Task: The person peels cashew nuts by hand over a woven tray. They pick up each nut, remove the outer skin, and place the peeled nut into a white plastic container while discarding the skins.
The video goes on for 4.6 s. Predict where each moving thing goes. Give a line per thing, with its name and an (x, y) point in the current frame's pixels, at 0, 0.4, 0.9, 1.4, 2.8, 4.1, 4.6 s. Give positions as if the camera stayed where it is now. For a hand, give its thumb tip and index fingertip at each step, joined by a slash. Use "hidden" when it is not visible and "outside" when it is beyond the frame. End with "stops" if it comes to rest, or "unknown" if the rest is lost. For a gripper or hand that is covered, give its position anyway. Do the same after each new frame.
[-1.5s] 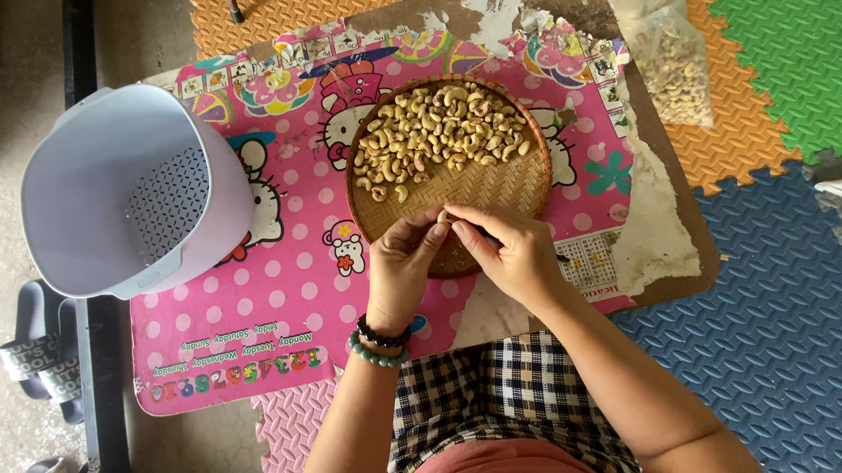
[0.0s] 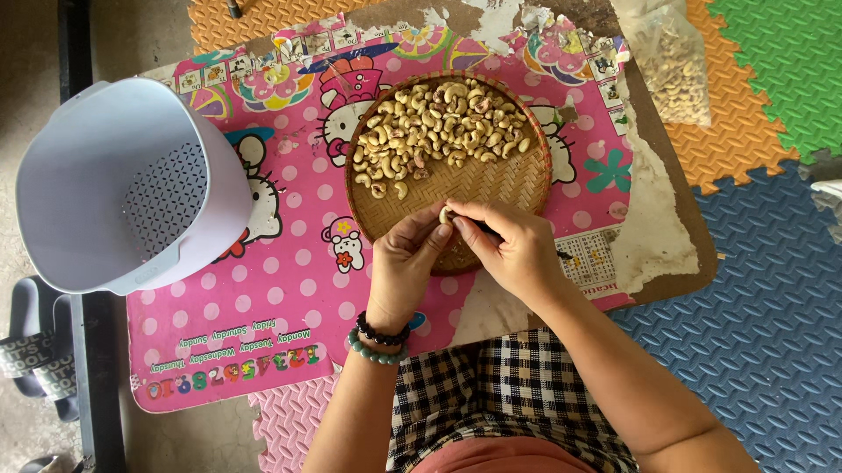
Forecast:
left hand: (447, 226)/(446, 202) (449, 224)/(446, 202) (442, 223)/(444, 198) (443, 224)/(446, 201) (436, 220)/(442, 197) stops

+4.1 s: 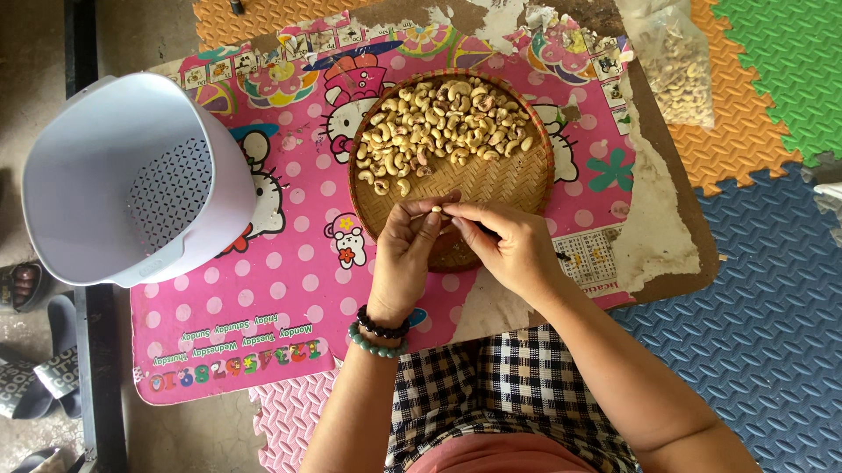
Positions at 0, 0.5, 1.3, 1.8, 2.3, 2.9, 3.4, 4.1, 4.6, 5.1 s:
small black-handled peeling knife: (496, 234) (497, 233) (497, 231) (494, 233) (495, 234) (493, 234) (494, 233) (492, 231) (513, 219) (516, 216)
left hand: (430, 213)/(436, 204) (435, 214)/(439, 205) (428, 211)/(433, 199) (430, 212)/(433, 201) (431, 213)/(432, 199) (430, 213)/(431, 200) (425, 212)/(433, 196) (424, 210)/(437, 198) (459, 219)/(450, 215) (185, 164)/(181, 153)
right hand: (456, 215)/(446, 204) (460, 215)/(447, 207) (459, 208)/(445, 199) (458, 216)/(447, 208) (457, 215)/(445, 206) (457, 214)/(446, 207) (455, 218)/(446, 206) (453, 218)/(450, 205) (481, 200)/(481, 182) (484, 202)/(488, 185)

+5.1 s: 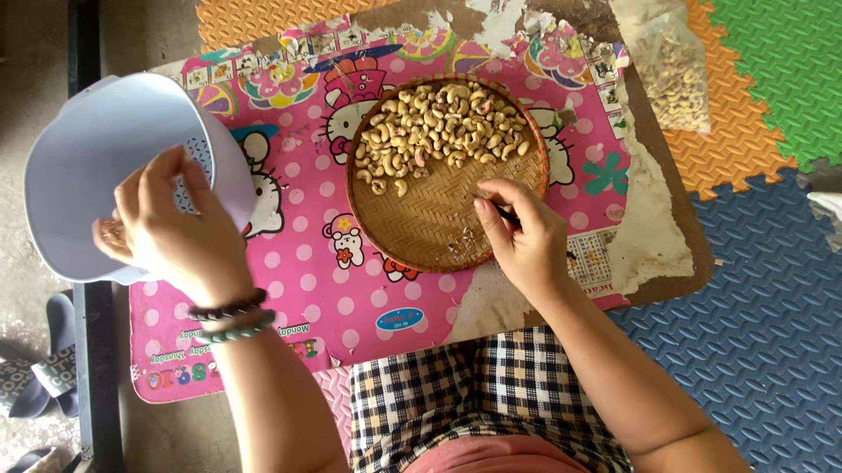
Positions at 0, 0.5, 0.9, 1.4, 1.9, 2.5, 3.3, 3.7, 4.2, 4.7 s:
small black-handled peeling knife: (512, 218) (511, 219) (505, 222) (499, 231) (496, 232) (494, 229) (495, 229) (500, 228) (497, 229) (506, 225)
left hand: (186, 163)/(182, 152) (388, 194)/(411, 188) (421, 193)/(428, 184) (439, 206)/(442, 196) (439, 211)/(442, 199) (433, 204)/(439, 193) (449, 215)/(447, 192) (452, 215)/(448, 194) stops
right hand: (481, 204)/(485, 188) (480, 201)/(479, 186) (474, 206)/(469, 190) (462, 212)/(452, 196) (460, 215)/(451, 204) (461, 206)/(452, 195) (459, 213)/(451, 187) (464, 213)/(449, 189) (462, 210)/(448, 188) (471, 206)/(458, 188)

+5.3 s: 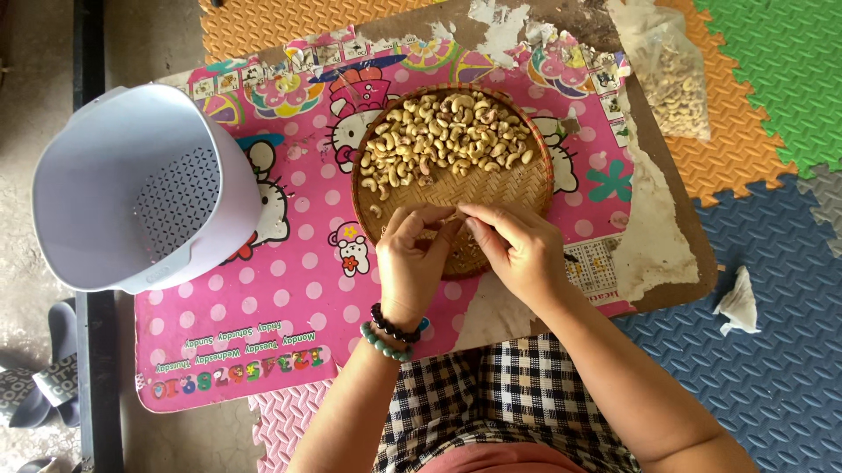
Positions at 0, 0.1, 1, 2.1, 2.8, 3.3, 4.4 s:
left hand: (455, 220)/(447, 211) (454, 218)/(447, 209) (332, 173)/(328, 167) (410, 189)/(404, 182) (420, 187)/(419, 172) (453, 211)/(453, 198) (458, 222)/(452, 188)

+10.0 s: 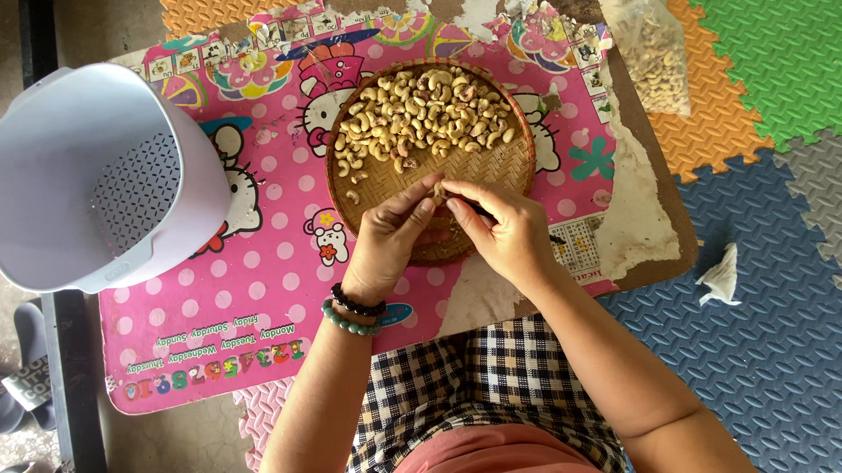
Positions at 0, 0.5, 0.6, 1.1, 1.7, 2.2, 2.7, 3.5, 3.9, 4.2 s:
cashew nut: (438, 191) (440, 193) (440, 193) (440, 192) (438, 192) (420, 187) (428, 196) stops
left hand: (433, 203)/(435, 176) (437, 206)/(438, 179) (436, 205)/(438, 178) (439, 205)/(439, 179) (436, 205)/(434, 178) (404, 187)/(424, 167) (414, 189)/(437, 179) (420, 196)/(436, 183) stops

